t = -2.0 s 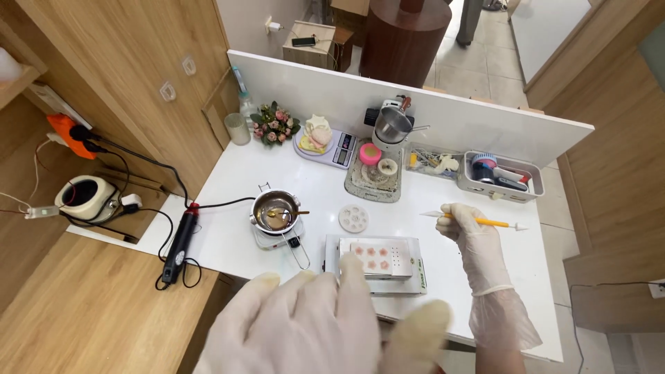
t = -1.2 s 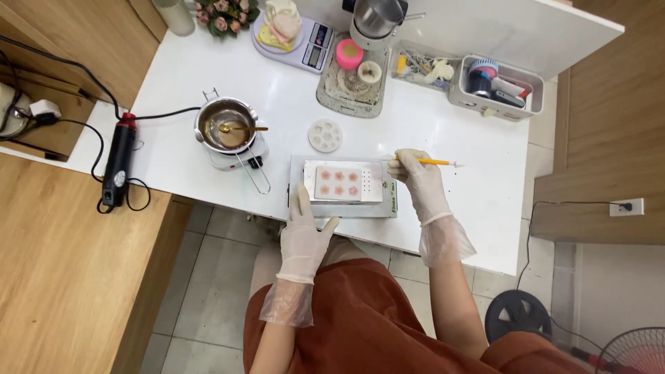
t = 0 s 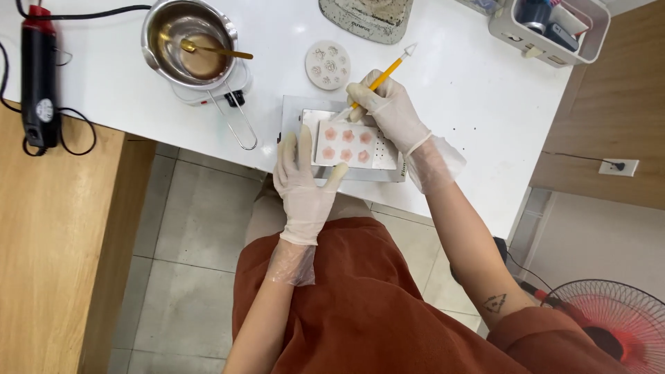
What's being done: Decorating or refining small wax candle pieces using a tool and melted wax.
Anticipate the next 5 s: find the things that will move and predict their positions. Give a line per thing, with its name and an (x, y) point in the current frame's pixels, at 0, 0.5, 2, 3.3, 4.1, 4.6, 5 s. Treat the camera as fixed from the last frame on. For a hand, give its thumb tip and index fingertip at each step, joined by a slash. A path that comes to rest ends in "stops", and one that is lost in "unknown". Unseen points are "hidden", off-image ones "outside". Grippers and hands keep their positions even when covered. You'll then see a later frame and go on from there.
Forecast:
yellow-handled sculpting tool: (375, 83) (416, 120) (393, 126) (402, 140) (398, 136) (394, 133) (392, 133)
right hand: (354, 88)/(361, 99) (386, 120)/(392, 129) (369, 122)/(372, 130) (380, 133)/(386, 141) (371, 131)/(373, 140) (367, 131)/(368, 140) (364, 132)/(368, 142)

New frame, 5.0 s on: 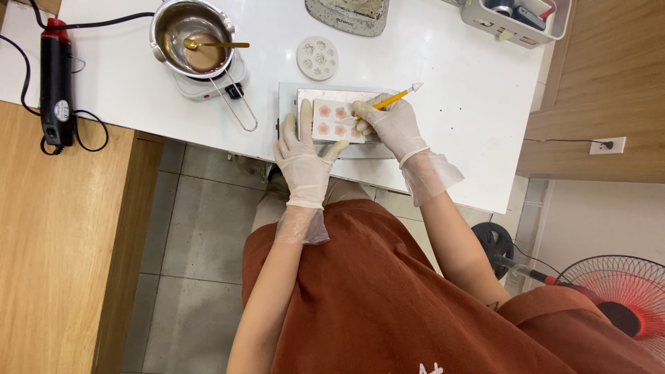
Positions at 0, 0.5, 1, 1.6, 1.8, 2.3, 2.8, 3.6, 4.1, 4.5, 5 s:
left hand: (349, 145)/(304, 105) (350, 146)/(303, 105) (348, 144)/(303, 104) (349, 146)/(304, 104) (347, 146)/(304, 104) (346, 144)/(303, 107) (344, 143)/(303, 107) (344, 143)/(304, 107) (343, 142)/(303, 106) (345, 143)/(307, 106) (353, 147)/(328, 108)
right hand: (355, 105)/(360, 115) (355, 104)/(360, 114) (360, 100)/(362, 114) (364, 94)/(367, 103) (360, 94)/(363, 104) (363, 91)/(366, 100) (359, 95)/(363, 103) (361, 92)/(367, 103) (361, 91)/(363, 102) (356, 91)/(358, 105) (353, 94)/(357, 107)

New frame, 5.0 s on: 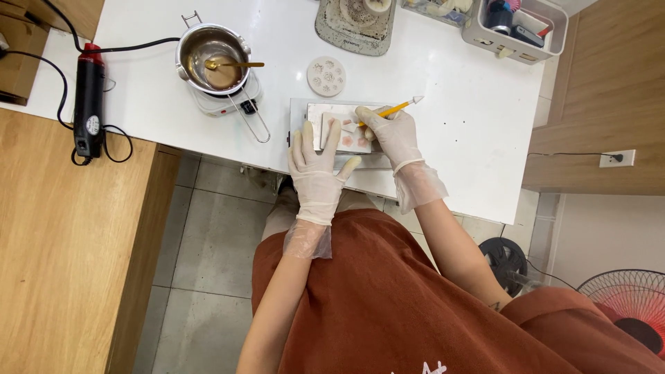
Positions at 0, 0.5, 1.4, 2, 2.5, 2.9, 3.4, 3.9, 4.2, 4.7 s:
yellow-handled sculpting tool: (384, 114) (385, 108) (241, 11) (232, 6) (365, 17) (428, 121) (406, 116) (405, 122) stops
left hand: (360, 160)/(337, 124) (361, 157)/(335, 120) (182, 39)/(188, 41) (170, 31)/(188, 36) (216, 133)/(227, 125) (336, 174)/(321, 150) (351, 168)/(345, 160) (344, 153)/(361, 162) stops
right hand: (360, 111)/(363, 123) (359, 106)/(364, 117) (216, 17)/(231, 26) (211, 19)/(228, 28) (338, 18)/(339, 30) (408, 117)/(406, 119) (388, 114)/(382, 119) (386, 122)/(384, 128) (390, 127)/(387, 129) (391, 123)/(389, 128)

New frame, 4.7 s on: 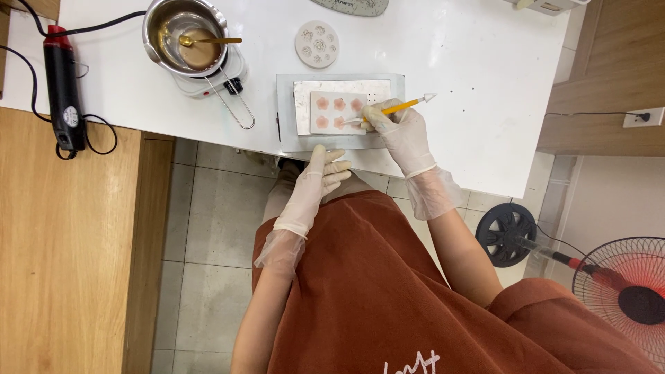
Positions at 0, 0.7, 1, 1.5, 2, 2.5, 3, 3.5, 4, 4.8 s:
yellow-handled sculpting tool: (390, 110) (391, 110) (388, 110) (398, 109) (397, 110) (399, 111) (398, 114) (401, 113) (399, 113) (400, 122)
left hand: (318, 147)/(343, 153) (319, 149)/(344, 154) (319, 148)/(344, 154) (320, 148)/(345, 153) (321, 145)/(346, 151) (320, 138)/(349, 145) (319, 135)/(348, 142) (319, 128)/(350, 136) (318, 126)/(350, 134) (318, 108)/(350, 133)

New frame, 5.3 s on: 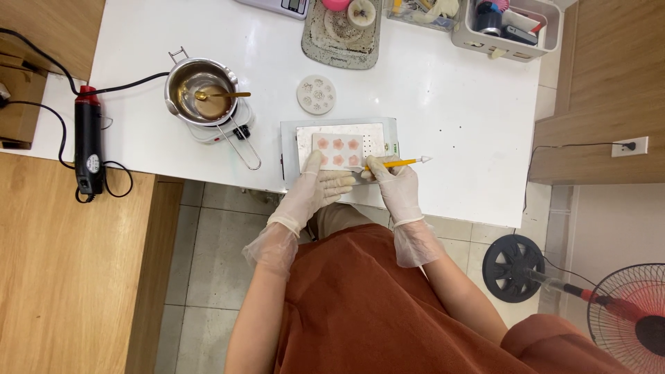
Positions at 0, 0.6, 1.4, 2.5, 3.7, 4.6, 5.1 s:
yellow-handled sculpting tool: (390, 164) (387, 165) (388, 167) (375, 158) (226, 84) (241, 92) (238, 96)
rectangular mold with six pink wax flowers: (338, 152) (339, 152) (339, 152) (335, 146) (352, 147) stops
left hand: (314, 151)/(346, 174) (316, 153)/(348, 175) (319, 156)/(350, 177) (299, 153)/(337, 171) (158, 89)/(212, 97) (213, 165)/(236, 162) (241, 150)/(261, 140)
right hand: (371, 159)/(369, 163) (369, 162)/(366, 166) (371, 162)/(368, 165) (354, 155)/(351, 160) (210, 85)/(212, 78) (225, 98)/(242, 95) (222, 110)/(246, 108)

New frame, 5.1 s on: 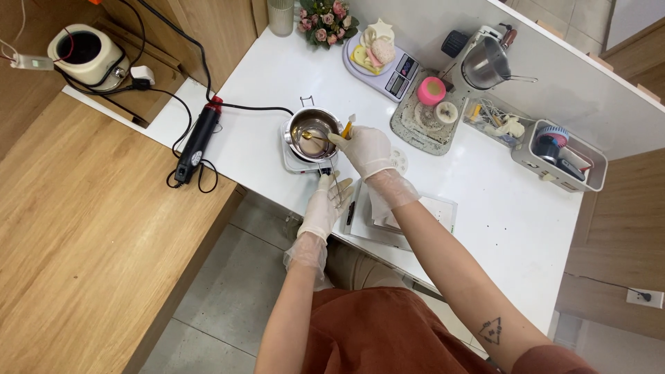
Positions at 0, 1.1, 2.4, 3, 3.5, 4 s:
yellow-handled sculpting tool: (346, 131) (337, 144) (389, 145) (571, 193) (530, 194) (500, 181)
steel melting pot with wire handle: (314, 135) (314, 136) (318, 129) (327, 124) (425, 97) (425, 97)
left hand: (324, 174)/(339, 172) (325, 178)/(339, 175) (326, 173)/(339, 171) (324, 170)/(331, 171) (464, 287)/(406, 258) outside/(608, 246)
right hand: (330, 137)/(346, 142) (318, 148)/(328, 149) (380, 134)/(371, 139) (575, 174)/(552, 173) (533, 181)/(513, 180) (496, 169)/(480, 169)

